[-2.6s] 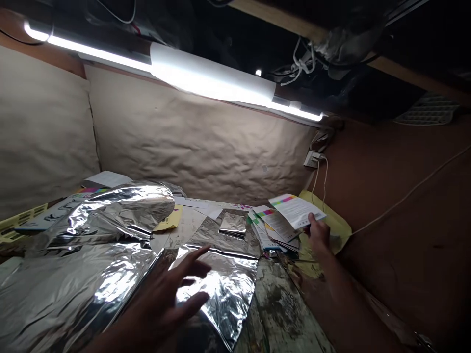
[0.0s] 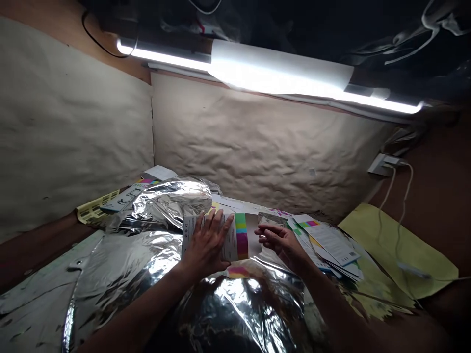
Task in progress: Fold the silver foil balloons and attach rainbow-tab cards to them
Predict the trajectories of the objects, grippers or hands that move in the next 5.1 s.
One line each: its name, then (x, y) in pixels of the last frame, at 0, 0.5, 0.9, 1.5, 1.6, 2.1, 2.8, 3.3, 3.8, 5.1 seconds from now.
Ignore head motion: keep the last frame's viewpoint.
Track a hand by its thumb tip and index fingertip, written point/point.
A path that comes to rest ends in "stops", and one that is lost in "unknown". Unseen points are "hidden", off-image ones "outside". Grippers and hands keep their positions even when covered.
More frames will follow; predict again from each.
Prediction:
white printed card sleeve with rainbow tab: (221, 237) (218, 238) (225, 238) (221, 249) (219, 249) (219, 239) (228, 249) (239, 254) (239, 252) (245, 315)
small folded silver foil balloon: (272, 222) (272, 222) (268, 227) (255, 243) (253, 244) (264, 240) (268, 262) hidden hidden hidden
left hand: (234, 261)/(233, 215) (235, 262)/(232, 215) (225, 265)/(222, 218) (224, 275)/(225, 229) (225, 274)/(225, 226) (233, 263)/(236, 218) (241, 277)/(250, 233) (245, 283)/(262, 243) (249, 279)/(257, 235) (255, 276)/(256, 269)
right hand: (265, 231)/(260, 226) (247, 234)/(243, 229) (284, 244)/(270, 232) (270, 269)/(258, 248) (270, 270)/(257, 252) (274, 242)/(272, 231) (270, 256)/(264, 255) (267, 260)/(258, 255) (283, 250)/(260, 256) (267, 262)/(268, 239)

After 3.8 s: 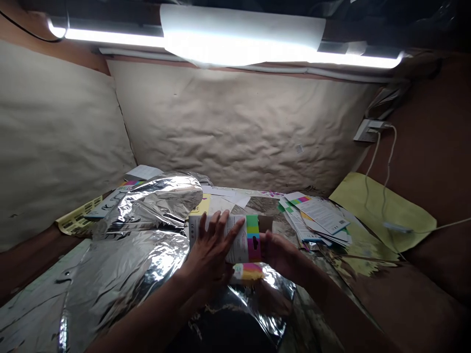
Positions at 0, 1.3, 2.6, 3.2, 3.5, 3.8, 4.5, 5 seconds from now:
white printed card sleeve with rainbow tab: (225, 238) (236, 294) (237, 332) (238, 336) (237, 338) (234, 338) (239, 337) (233, 320)
left hand: (240, 261)/(242, 219) (243, 258)/(245, 250) (219, 260)/(226, 264) (226, 273)/(238, 270) (230, 278)/(238, 272) (232, 277)/(241, 272) (229, 285)/(232, 265) (231, 267)/(234, 245)
right hand: (266, 229)/(246, 238) (255, 242)/(255, 221) (249, 262)/(248, 267) (242, 296)/(243, 286) (244, 285)/(243, 281) (246, 280)/(246, 286) (244, 284)/(245, 268) (237, 260)/(240, 264)

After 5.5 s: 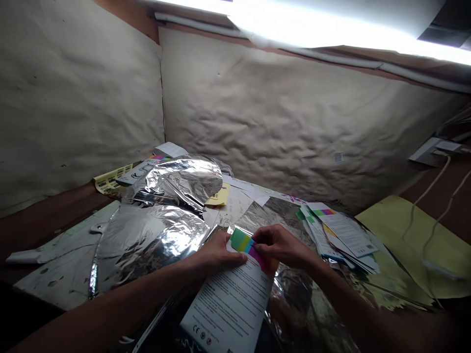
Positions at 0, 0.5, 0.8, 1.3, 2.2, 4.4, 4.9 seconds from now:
white printed card sleeve with rainbow tab: (233, 296) (230, 299) (228, 298) (222, 301) (224, 282) (142, 170) (142, 170)
large flat silver foil balloon: (158, 211) (158, 211) (158, 211) (158, 211) (158, 211) (180, 205) (176, 211)
left hand: (248, 258)/(247, 253) (245, 259)/(245, 254) (246, 258)/(246, 251) (246, 264)/(245, 259) (251, 250)/(246, 245) (177, 163)/(173, 157) (215, 180)/(225, 180)
right hand: (254, 247)/(250, 247) (250, 252)/(234, 243) (249, 251)/(239, 244) (250, 255)/(244, 254) (259, 233)/(251, 235) unknown

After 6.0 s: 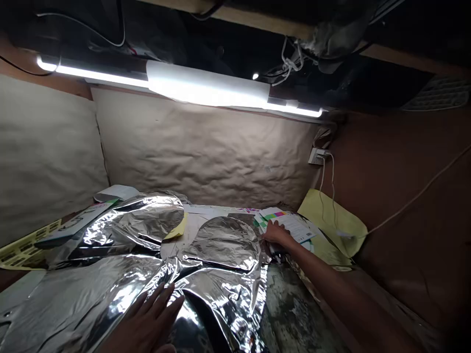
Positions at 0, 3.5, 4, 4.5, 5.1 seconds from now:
large flat silver foil balloon: (213, 279) (231, 263) (231, 222) (244, 254) (241, 266)
left hand: (168, 347)/(184, 301) (196, 215)/(196, 211) (187, 230)/(185, 229) (238, 238)/(236, 246) (161, 329)/(169, 292)
right hand: (262, 238)/(268, 222) (293, 281)/(292, 267) (283, 172)/(287, 179) (309, 228)/(300, 242) (281, 183)/(279, 164)

